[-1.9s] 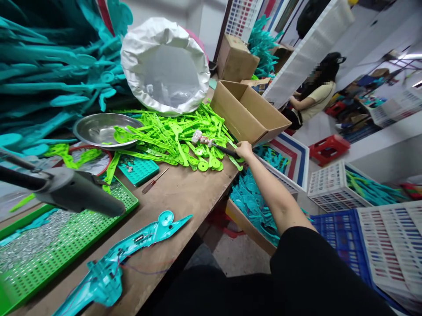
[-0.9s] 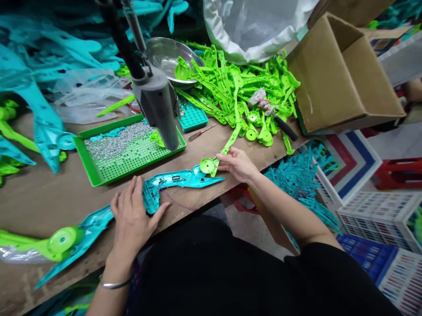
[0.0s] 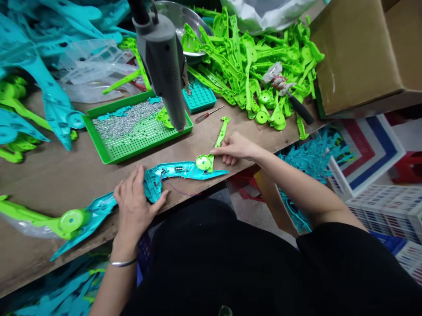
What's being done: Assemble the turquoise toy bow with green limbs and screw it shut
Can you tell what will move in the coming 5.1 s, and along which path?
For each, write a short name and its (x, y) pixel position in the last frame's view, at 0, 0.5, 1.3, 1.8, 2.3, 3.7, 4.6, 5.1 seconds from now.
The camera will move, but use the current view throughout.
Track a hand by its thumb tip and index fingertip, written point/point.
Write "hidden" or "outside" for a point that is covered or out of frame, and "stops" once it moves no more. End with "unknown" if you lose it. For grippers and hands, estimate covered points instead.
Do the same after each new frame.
green bow limb piece with round hub: (216, 147) (211, 151) (211, 151) (211, 151) (208, 159) (207, 167) (213, 160) (214, 160)
turquoise toy bow body: (152, 183) (147, 184) (134, 190) (133, 191) (140, 189) (145, 189) (146, 191) (151, 189)
thin red and blue wire: (183, 192) (184, 194) (204, 234) (176, 142) (173, 145) (175, 160) (187, 211) (191, 205)
left hand: (166, 190)/(142, 165) (163, 192)/(140, 167) (148, 202)/(116, 181) (186, 219)/(189, 208) (218, 179)/(207, 160) (224, 188)/(216, 162) (211, 191)/(216, 170) (202, 249)/(212, 233)
right hand: (206, 156)/(220, 154) (230, 193)/(220, 195) (238, 200)/(234, 211) (204, 160)/(208, 157) (205, 155)/(206, 153) (208, 160)/(207, 160) (226, 159)/(209, 157) (229, 165)/(222, 160)

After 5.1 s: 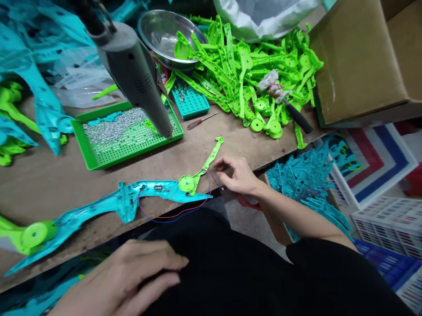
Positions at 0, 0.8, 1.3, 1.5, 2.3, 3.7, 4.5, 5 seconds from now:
green bow limb piece with round hub: (204, 169) (207, 164) (208, 164) (211, 158) (211, 157) (211, 156) (207, 165) (203, 168)
thin red and blue wire: (178, 215) (185, 212) (184, 216) (182, 216) (183, 215) (182, 216) (184, 214) (152, 224)
left hand: (175, 272)/(189, 253) (202, 182)/(205, 171) (202, 182)/(205, 177) (201, 182)/(201, 183) (203, 182)/(203, 182) (203, 181)/(203, 181) (196, 184)/(205, 170) (207, 195)/(202, 182)
right hand: (219, 174)/(212, 169) (210, 165)/(209, 167) (211, 163)/(211, 164) (217, 159)/(216, 160) (220, 151)/(214, 152) (217, 151)/(218, 151) (222, 170)/(213, 170) (206, 178)/(202, 179)

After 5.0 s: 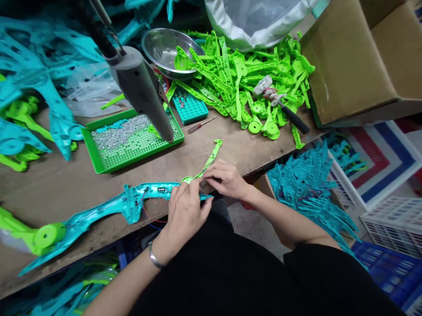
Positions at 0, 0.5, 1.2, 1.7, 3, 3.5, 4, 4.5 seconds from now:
thin red and blue wire: (156, 223) (158, 221) hidden hidden hidden hidden hidden (191, 178)
left hand: (208, 195)/(203, 182) (205, 184)/(206, 178) (200, 180)/(199, 170) (198, 182)/(200, 179) (202, 179)/(202, 178) (199, 181)/(199, 180) (196, 184)/(197, 184) (193, 182)/(193, 182)
right hand: (207, 178)/(203, 179) (204, 166)/(201, 168) (206, 165)/(200, 168) (203, 166)/(200, 168) (202, 167)/(200, 167) (201, 168)/(200, 169) (202, 165)/(200, 168) (202, 169)/(199, 170)

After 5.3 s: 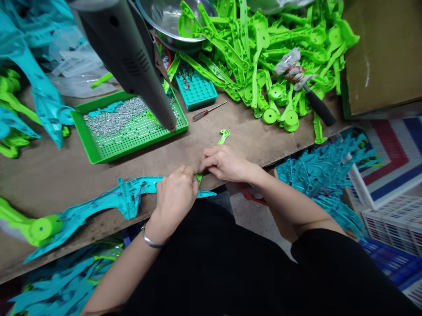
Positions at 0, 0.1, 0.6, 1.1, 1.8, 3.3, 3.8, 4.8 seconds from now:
green bow limb piece with round hub: (200, 174) (201, 174) (199, 174) (197, 177) (208, 157) (210, 156) (205, 164) (201, 169)
turquoise toy bow body: (128, 197) (128, 197) (126, 197) (119, 200) (112, 199) (104, 200) (108, 202) (108, 202)
thin red and blue wire: (190, 175) (190, 175) (188, 177) (180, 179) (170, 188) (177, 179) (176, 181) hidden
left hand: (191, 176)/(191, 180) (192, 175)/(191, 180) (184, 193)/(193, 186) (173, 180)/(173, 184) (166, 189)/(166, 191) (165, 173)/(166, 175) (97, 82)/(80, 84) (156, 218)/(149, 205)
right hand: (208, 166)/(199, 174) (208, 166)/(199, 174) (207, 169)/(195, 178) (206, 171)/(194, 178) (186, 189)/(179, 185) (192, 180)/(181, 183) (217, 169)/(205, 171) (203, 207)/(190, 190)

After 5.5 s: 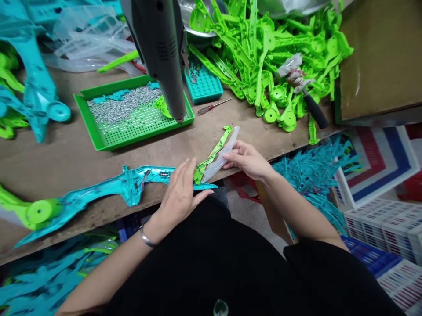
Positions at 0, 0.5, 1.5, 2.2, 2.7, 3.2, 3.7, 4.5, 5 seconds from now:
green bow limb piece with round hub: (210, 159) (210, 158) (212, 158) (212, 158) (205, 164) (202, 167) stops
translucent curved blade insert: (221, 155) (217, 157) (224, 156) (222, 157) (209, 165) (209, 168) (207, 167) (203, 171) (203, 171)
left hand: (212, 189)/(199, 158) (210, 190)/(198, 159) (206, 187)/(209, 169) (207, 187)/(210, 169) (195, 177)/(195, 165) (197, 170)/(197, 170) stops
right hand: (221, 156)/(223, 149) (215, 157)/(223, 150) (212, 158)/(224, 156) (221, 131)/(232, 137) (211, 153)/(210, 154) (206, 161)/(205, 164) (205, 162)/(206, 163) (208, 160)/(206, 163) (204, 163)/(202, 166)

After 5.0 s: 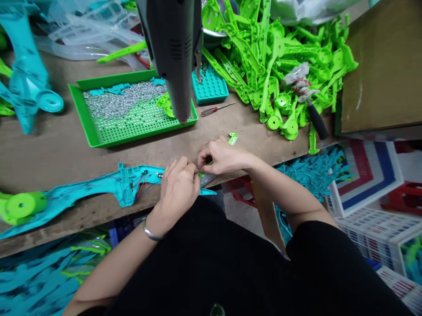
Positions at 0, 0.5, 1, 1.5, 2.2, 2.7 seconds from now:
green bow limb piece with round hub: (202, 174) (197, 176) (197, 174) (196, 175) (197, 173) (210, 165)
left hand: (194, 173)/(196, 176) (179, 182)/(188, 168) (199, 191)/(198, 174) stops
right hand: (205, 167)/(202, 170) (205, 167)/(204, 171) (203, 168)/(202, 170) (204, 167)/(201, 170) (198, 170)/(199, 166) (223, 130)/(216, 132)

